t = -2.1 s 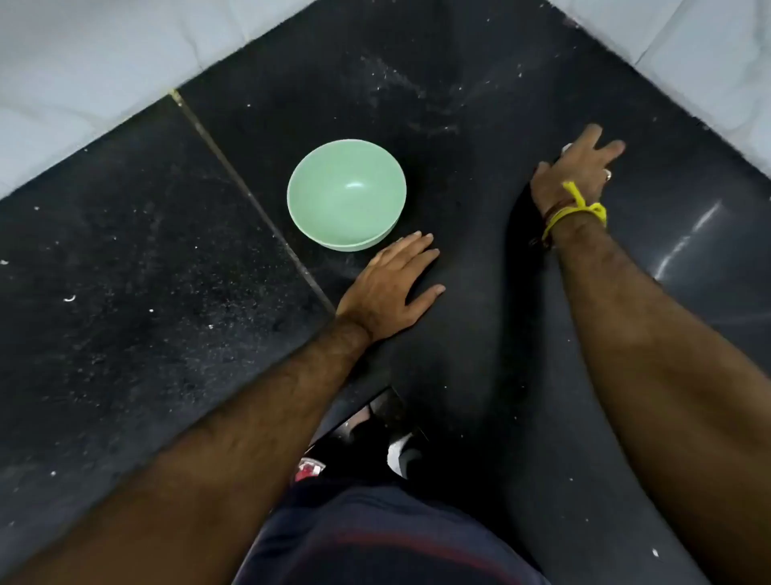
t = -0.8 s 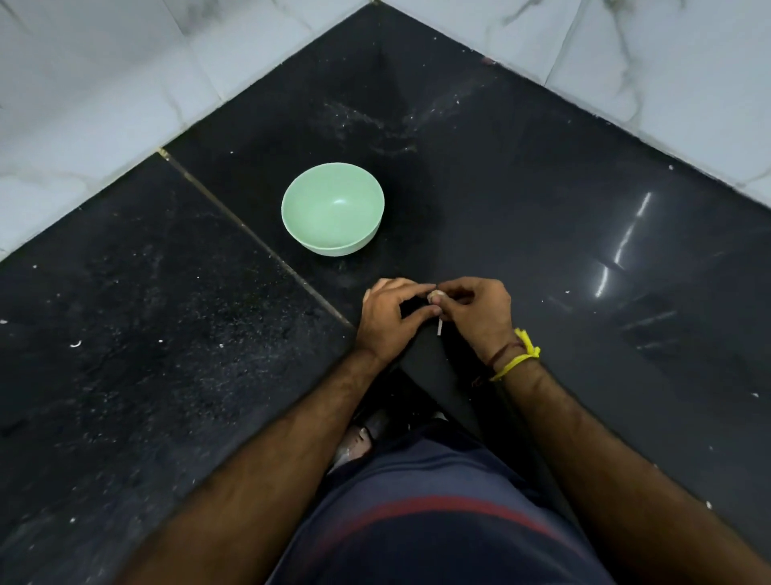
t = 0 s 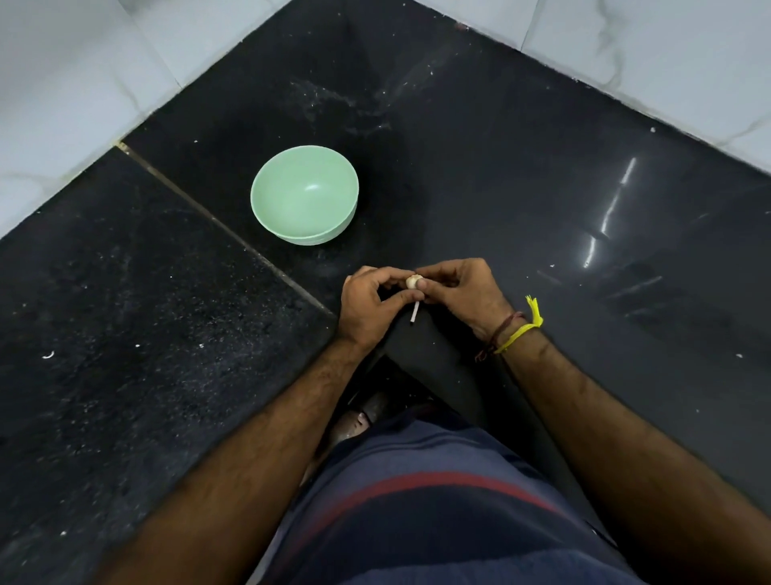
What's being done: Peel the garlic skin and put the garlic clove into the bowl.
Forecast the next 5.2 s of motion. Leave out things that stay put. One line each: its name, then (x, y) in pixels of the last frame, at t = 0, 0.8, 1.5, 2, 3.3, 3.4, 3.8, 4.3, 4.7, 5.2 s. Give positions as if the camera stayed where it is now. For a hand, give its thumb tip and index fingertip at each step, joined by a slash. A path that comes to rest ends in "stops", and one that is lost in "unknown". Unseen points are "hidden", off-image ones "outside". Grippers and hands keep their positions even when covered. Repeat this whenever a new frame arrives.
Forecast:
small garlic bulb with stem: (414, 283) (415, 285) hidden hidden (414, 279) (412, 280) (411, 276) (413, 276) (410, 269) (419, 263)
left hand: (422, 293)/(414, 274) (422, 298)/(416, 276) (414, 295)/(408, 277) (410, 292)/(412, 268) (414, 286)/(414, 266) (414, 288)/(414, 272) (417, 290)/(408, 269) (417, 289)/(409, 269) (414, 278)/(408, 261) (424, 271)/(419, 256)
right hand: (415, 283)/(413, 274) (414, 285)/(416, 274) (409, 281)/(418, 280) (402, 274)/(420, 276) (418, 279)/(415, 275) (418, 278)/(415, 273) (411, 273)/(411, 271) (428, 280)/(414, 271) (440, 263)/(440, 261) (468, 248)/(459, 236)

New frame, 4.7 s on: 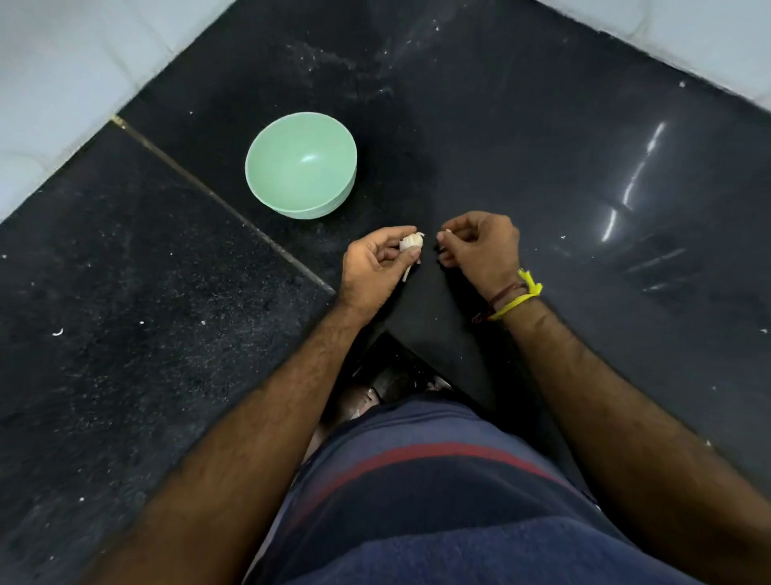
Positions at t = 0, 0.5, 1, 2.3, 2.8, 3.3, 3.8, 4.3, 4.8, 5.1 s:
small garlic bulb with stem: (412, 242) (421, 235) (423, 252) (429, 254) (427, 252) (420, 252) (425, 251) (424, 249) (434, 248) (436, 261)
left hand: (415, 252)/(410, 234) (426, 244)/(421, 229) (428, 263)/(424, 243) (435, 263)/(433, 253) (435, 259)/(435, 256) (432, 261)/(428, 244) (418, 257)/(428, 243) (412, 246)/(416, 238) (426, 239)/(435, 241) (431, 232)/(430, 226)
right hand: (444, 235)/(443, 234) (472, 219)/(464, 206) (430, 253)/(429, 246) (436, 253)/(434, 261) (438, 253)/(431, 251) (432, 252)/(428, 257) (435, 251)/(421, 250) (435, 247)/(426, 244) (435, 241)/(435, 232) (441, 233)/(438, 225)

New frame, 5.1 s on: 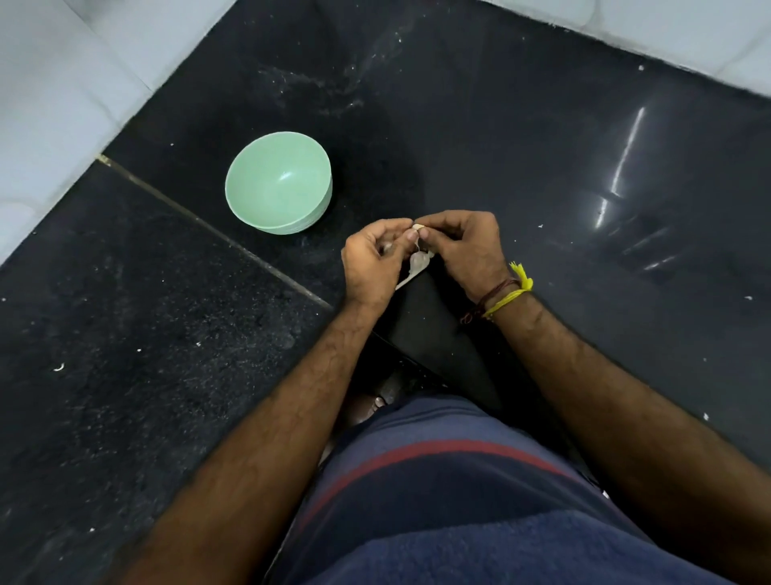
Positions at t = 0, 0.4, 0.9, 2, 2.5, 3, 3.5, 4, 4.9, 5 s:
small garlic bulb with stem: (418, 262) (418, 262) (418, 262) (418, 262) (418, 262) (418, 262) (421, 253) (402, 236) (411, 233) (412, 231)
garlic clove with long thin tip: hidden hidden (425, 209) (408, 199) (412, 207) (413, 188) stops
left hand: (410, 234)/(409, 228) (419, 225)/(419, 221) (428, 217)/(427, 212) (410, 202)/(410, 205) (414, 224)/(404, 194) (409, 208)/(415, 198) (401, 253)/(402, 242) (408, 254)/(401, 241) (411, 235)/(414, 226) (409, 235)/(413, 226)
right hand: (419, 234)/(416, 226) (426, 222)/(428, 216) (431, 215)/(433, 209) (443, 209)/(443, 204) (426, 229)/(429, 220) (431, 201)/(429, 193) (413, 264)/(420, 250) (398, 240)/(402, 235) (423, 226)/(414, 225) (426, 229)/(421, 226)

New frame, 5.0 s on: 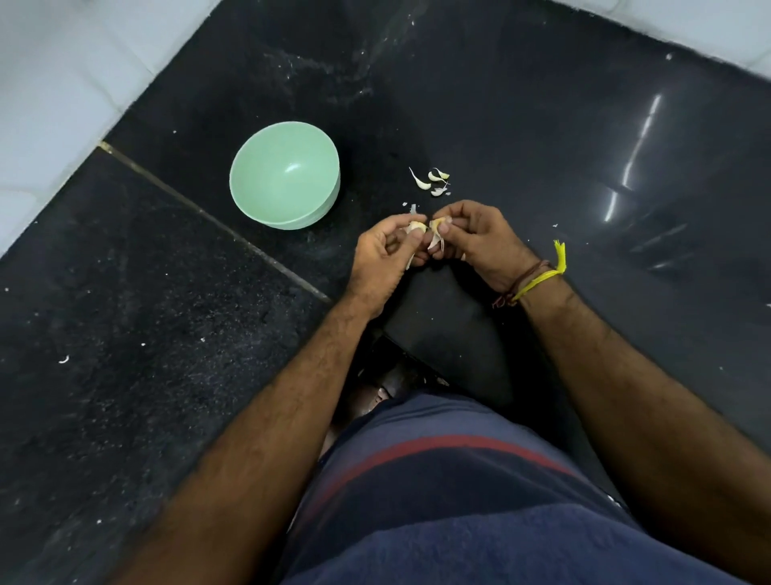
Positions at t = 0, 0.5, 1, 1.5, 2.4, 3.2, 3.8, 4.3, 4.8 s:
small garlic bulb with stem: (422, 228) (421, 234) (421, 240) (421, 237) (413, 236) (407, 239) (410, 235) (413, 239) (415, 241)
curved garlic clove: hidden hidden hidden hidden (434, 235) (451, 192) stops
left hand: (419, 233)/(423, 223) (432, 239)/(428, 238) (426, 242)/(426, 236) (420, 237)/(423, 233) (416, 238)/(421, 230) (416, 237)/(420, 234) (420, 241)/(416, 226) (424, 241)/(422, 232) (431, 237)/(429, 235)
right hand: (437, 227)/(432, 224) (428, 235)/(427, 230) (432, 238)/(426, 236) (429, 236)/(428, 229) (434, 230)/(426, 225) (459, 196)/(457, 199) (420, 239)/(419, 232) (429, 239)/(430, 233) (436, 236)/(430, 235)

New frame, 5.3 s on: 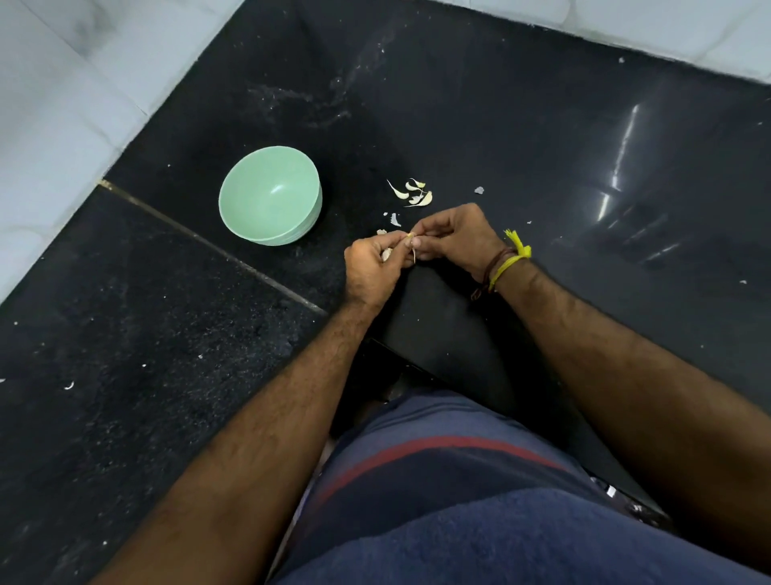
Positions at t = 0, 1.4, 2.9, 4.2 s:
left hand: (410, 241)/(413, 242) (396, 197)/(404, 202) (395, 258)/(394, 250) (404, 253)/(403, 249)
right hand: (412, 244)/(413, 241) (431, 189)/(430, 182) (394, 259)/(393, 241) (407, 252)/(410, 246)

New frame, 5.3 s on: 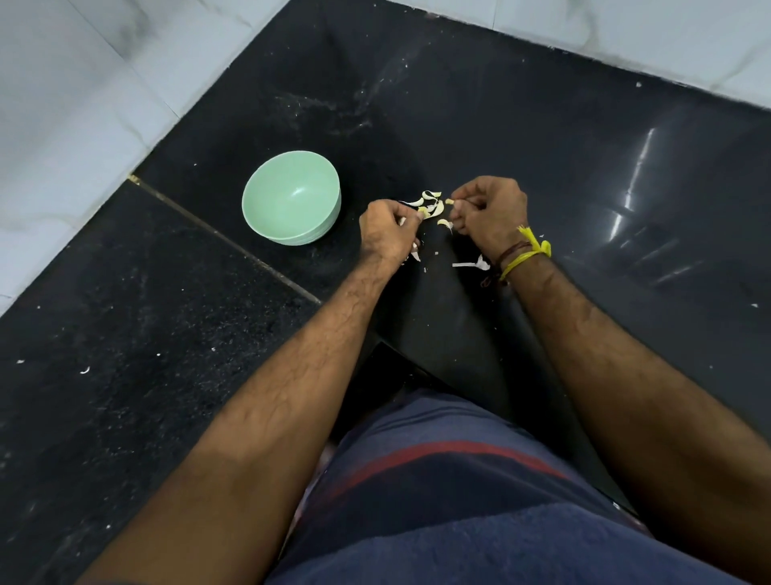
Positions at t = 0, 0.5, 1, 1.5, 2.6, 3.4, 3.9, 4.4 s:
small garlic bulb with stem: (410, 235) (403, 231) (403, 239) (417, 244) (418, 251) (418, 239) stops
left hand: (417, 211)/(414, 221) (397, 232)/(403, 220) (409, 251)/(405, 234) (415, 250)/(413, 243) (419, 262)/(419, 253) (415, 246)/(414, 240) (419, 253)/(415, 245) (412, 254)/(413, 244)
right hand: (462, 208)/(453, 203) (454, 214)/(439, 209) (407, 246)/(408, 237) (410, 252)/(416, 246) (422, 251)/(415, 251) (420, 237)/(423, 239) (422, 245)/(417, 245) (422, 245)/(413, 250)

